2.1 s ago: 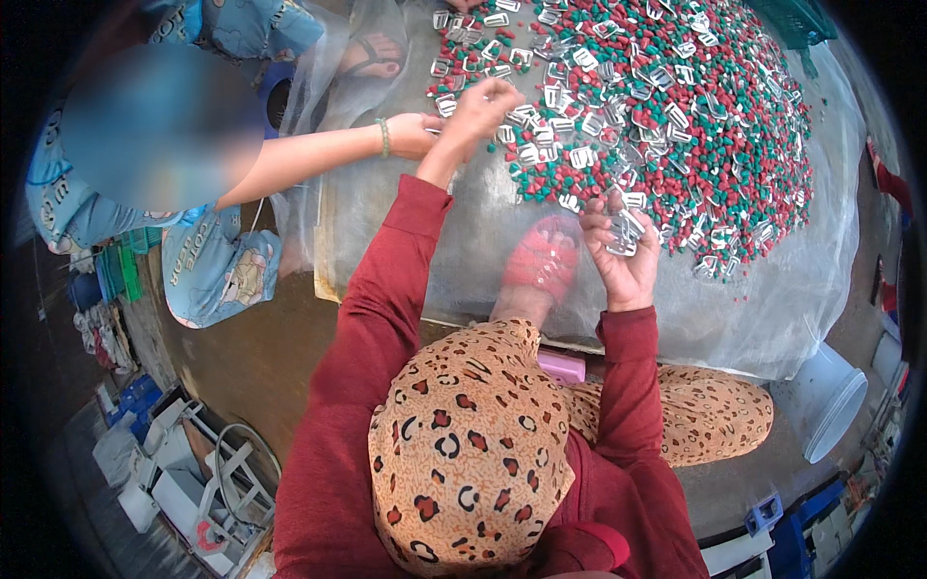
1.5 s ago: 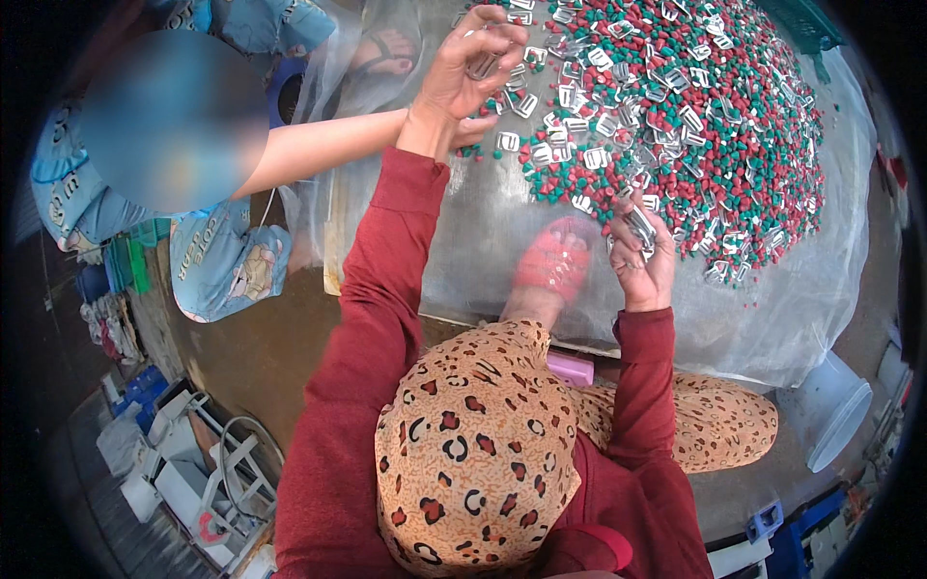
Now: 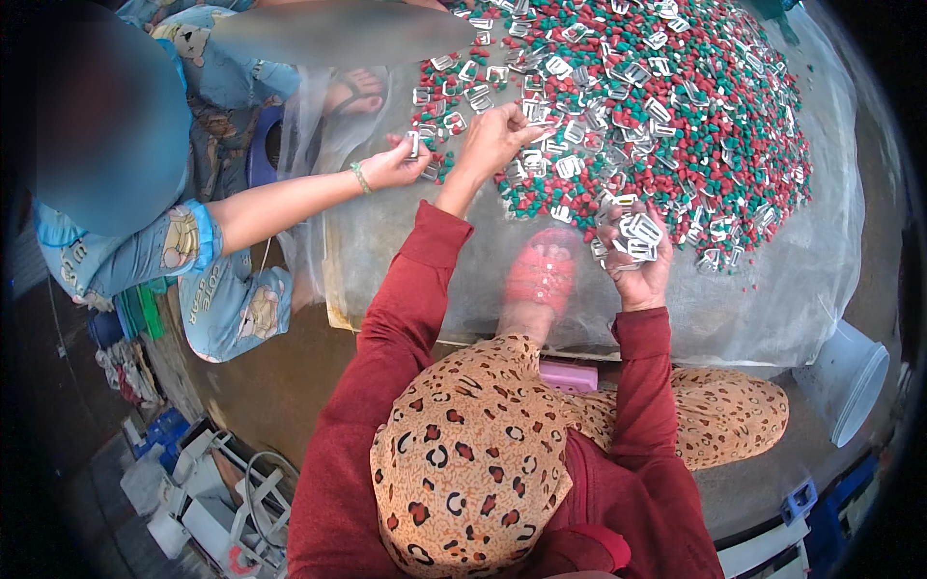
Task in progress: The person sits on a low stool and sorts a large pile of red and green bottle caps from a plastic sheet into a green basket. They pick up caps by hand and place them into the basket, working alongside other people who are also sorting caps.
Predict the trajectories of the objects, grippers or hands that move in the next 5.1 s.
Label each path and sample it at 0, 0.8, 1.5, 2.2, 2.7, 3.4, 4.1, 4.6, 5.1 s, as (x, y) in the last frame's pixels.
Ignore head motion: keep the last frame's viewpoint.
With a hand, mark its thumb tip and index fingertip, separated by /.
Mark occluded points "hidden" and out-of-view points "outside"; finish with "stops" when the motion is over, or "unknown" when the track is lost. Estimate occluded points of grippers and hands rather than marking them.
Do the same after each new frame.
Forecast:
left hand: (538, 136)/(520, 133) (565, 175)/(600, 176) outside (488, 107)/(481, 90) (509, 133)/(503, 119) (524, 189)/(529, 174) (478, 37)/(491, 35) (473, 7)/outside (483, 25)/(474, 8)
right hand: (655, 214)/(639, 204) (570, 205)/(570, 200) (721, 222)/(722, 192) (629, 179)/(626, 146) (546, 125)/(530, 96) (565, 151)/(564, 149) (552, 123)/(554, 124) (470, 181)/(450, 116) (458, 221)/(414, 168)

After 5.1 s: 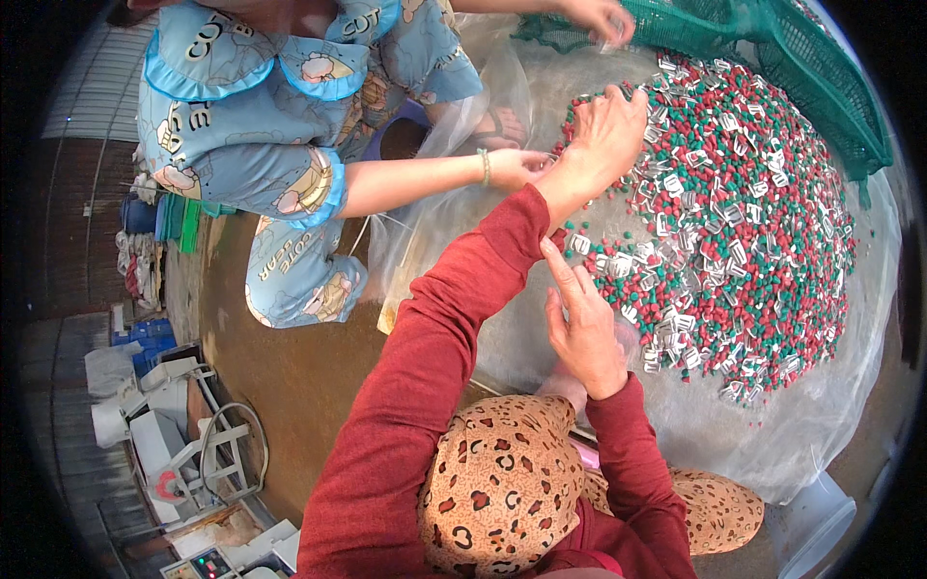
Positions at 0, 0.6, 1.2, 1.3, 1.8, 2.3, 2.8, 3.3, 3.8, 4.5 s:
bunch of silver metal buckles: hidden hidden hidden (659, 337) (683, 361) (710, 389) (682, 371) (680, 383) (669, 395) hidden
left hand: (631, 124)/(629, 105) (628, 277)/(629, 266) (646, 294)/(653, 274) (656, 309)/(667, 290) (627, 270)/(635, 246) (645, 304)/(672, 285) (648, 298)/(669, 279) (611, 245)/(618, 233) (598, 211)/(602, 201) (641, 300)/(658, 288)
right hand: (556, 296)/(546, 240) (595, 309)/(599, 322) (682, 311)/(675, 314) (677, 308)/(666, 301) (683, 341)/(683, 360) (721, 358)/(714, 375) (695, 350)/(690, 350) (681, 375)/(678, 342) (673, 371)/(665, 363) (744, 386)/(748, 373)

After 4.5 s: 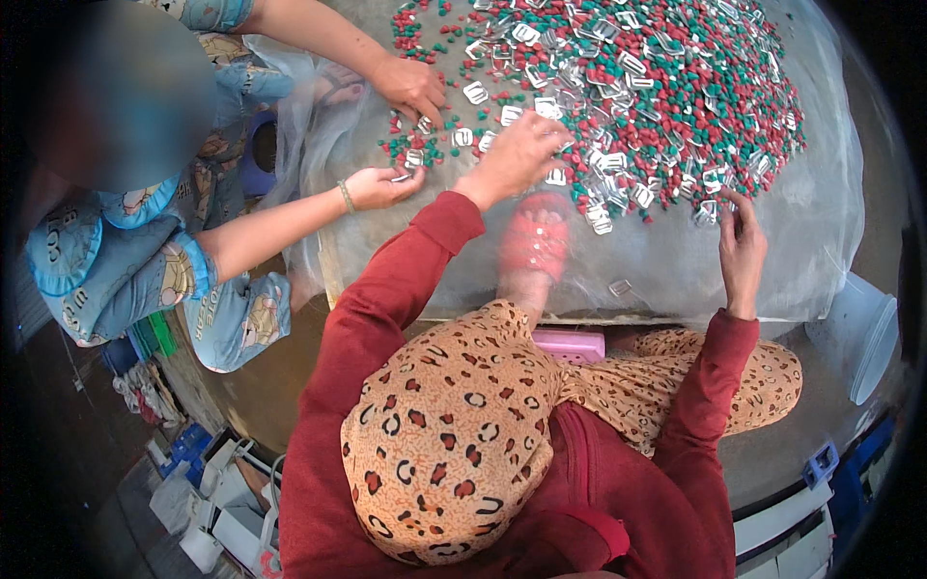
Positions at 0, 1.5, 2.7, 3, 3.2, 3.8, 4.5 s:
left hand: (558, 161)/(569, 141) outside (592, 92)/(583, 84) (594, 148)/(579, 144) (565, 95)/(557, 84) (519, 146)/(532, 123) (550, 139)/(544, 126)
right hand: (720, 210)/(720, 194) (427, 252)/(426, 243) (561, 120)/(567, 106) (606, 171)/(611, 176) (690, 159)/(677, 169) (683, 214)/(676, 207) (617, 168)/(619, 146)

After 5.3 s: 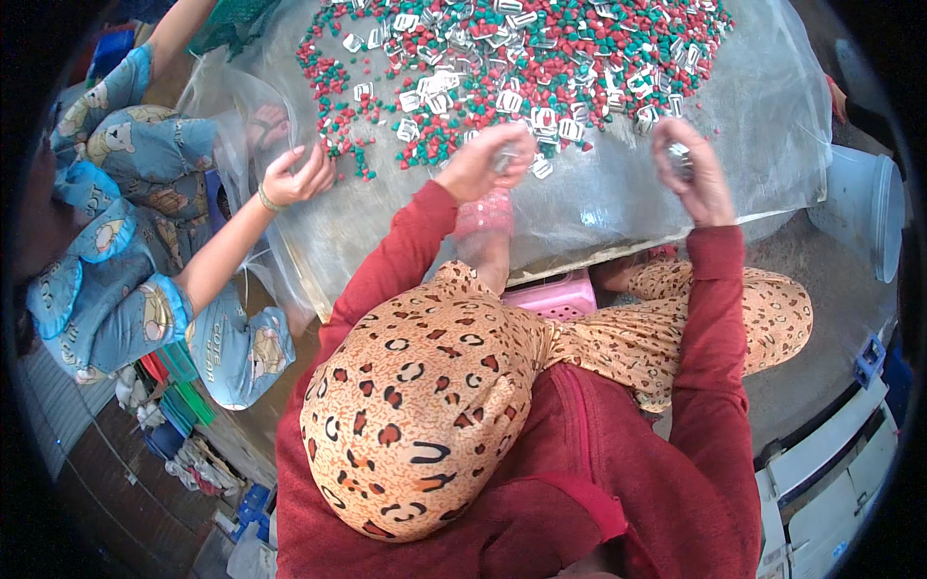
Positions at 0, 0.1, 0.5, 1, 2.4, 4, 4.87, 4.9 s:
bunch of silver metal buckles: (678, 156) hidden hidden hidden hidden (487, 188) (498, 164) (493, 165)
small bunch of silver buckles: hidden hidden hidden hidden (390, 64) hidden (381, 120) (382, 123)
left hand: (524, 132)/(525, 151) (489, 107)/(497, 115) (508, 106)/(498, 80) (425, 107)/(419, 101) (397, 77)/(395, 78) (418, 110)/(406, 107) (381, 94)/(386, 85) (384, 95)/(388, 83)
right hand: (670, 130)/(655, 126) (617, 137)/(615, 135) (549, 148)/(555, 139) (532, 91)/(532, 68) (504, 89)/(496, 80) (463, 148)/(450, 148) (488, 114)/(458, 121) (488, 114)/(455, 125)

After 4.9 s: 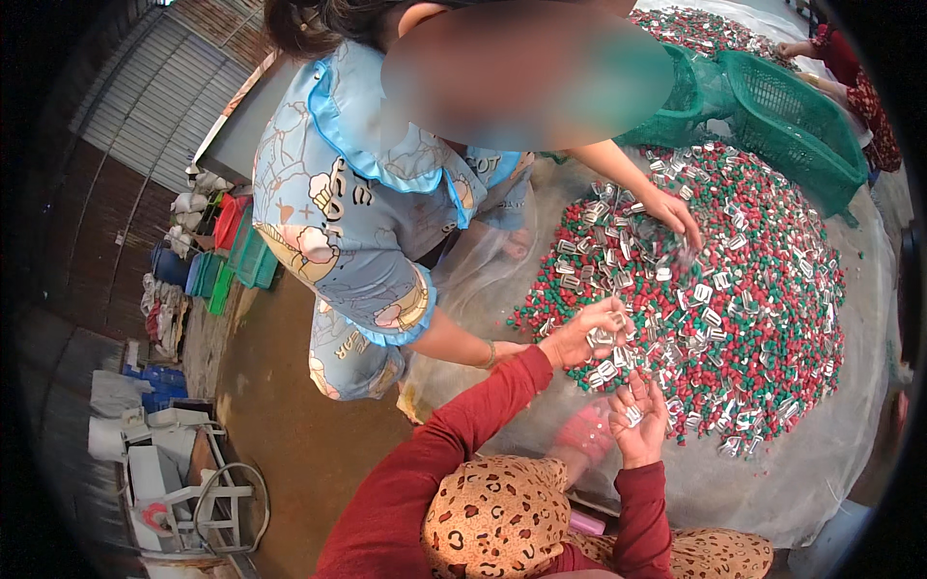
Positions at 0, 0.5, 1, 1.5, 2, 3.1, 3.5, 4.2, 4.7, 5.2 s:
left hand: (618, 323)/(624, 315) (657, 402)/(658, 392) (597, 350)/(612, 320) (597, 331)/(596, 323) (593, 327)/(591, 321) (586, 328)/(591, 318) (590, 328)/(584, 321) (557, 303)/(553, 293) (587, 337)/(578, 323) (577, 327)/(570, 319)
right hand: (654, 381)/(634, 374) (658, 381)/(647, 373) (667, 383)/(648, 393) (647, 387)/(623, 396) (647, 398)/(636, 399) (646, 406)/(638, 386) (660, 388)/(636, 384) (659, 402)/(646, 380) (655, 390)/(643, 412) (648, 384)/(637, 405)

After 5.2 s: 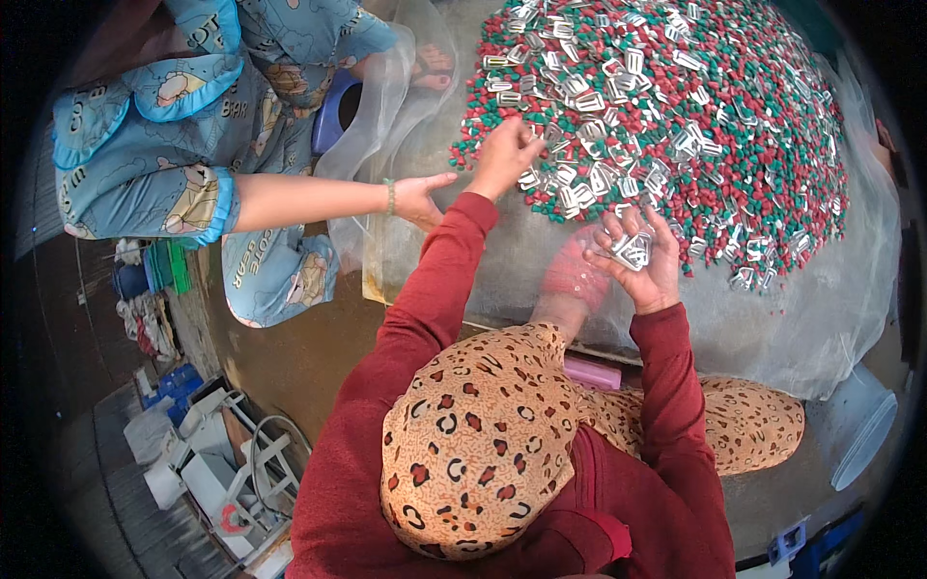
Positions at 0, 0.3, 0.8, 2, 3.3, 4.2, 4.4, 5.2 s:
bunch of silver metal buckles: (632, 250) (623, 263) (634, 281) (633, 248) (660, 226) (651, 227) (650, 230) (634, 251)
silver metal buckle: hidden hidden (546, 136) (575, 180) hidden hidden hidden hidden
left hand: (540, 148)/(529, 141) (551, 130)/(542, 115) (546, 122)/(546, 123) (585, 140)/(596, 147) (345, 199)/(314, 201) (396, 200)/(368, 145) (406, 206)/(378, 158) (492, 114)/(491, 111)
right hand: (646, 207)/(638, 235) (630, 219)/(626, 247) (641, 240)/(638, 264) (646, 210)/(622, 215) (679, 197)/(663, 193) (666, 200)/(653, 196) (666, 204)/(656, 198) (650, 230)/(636, 224)

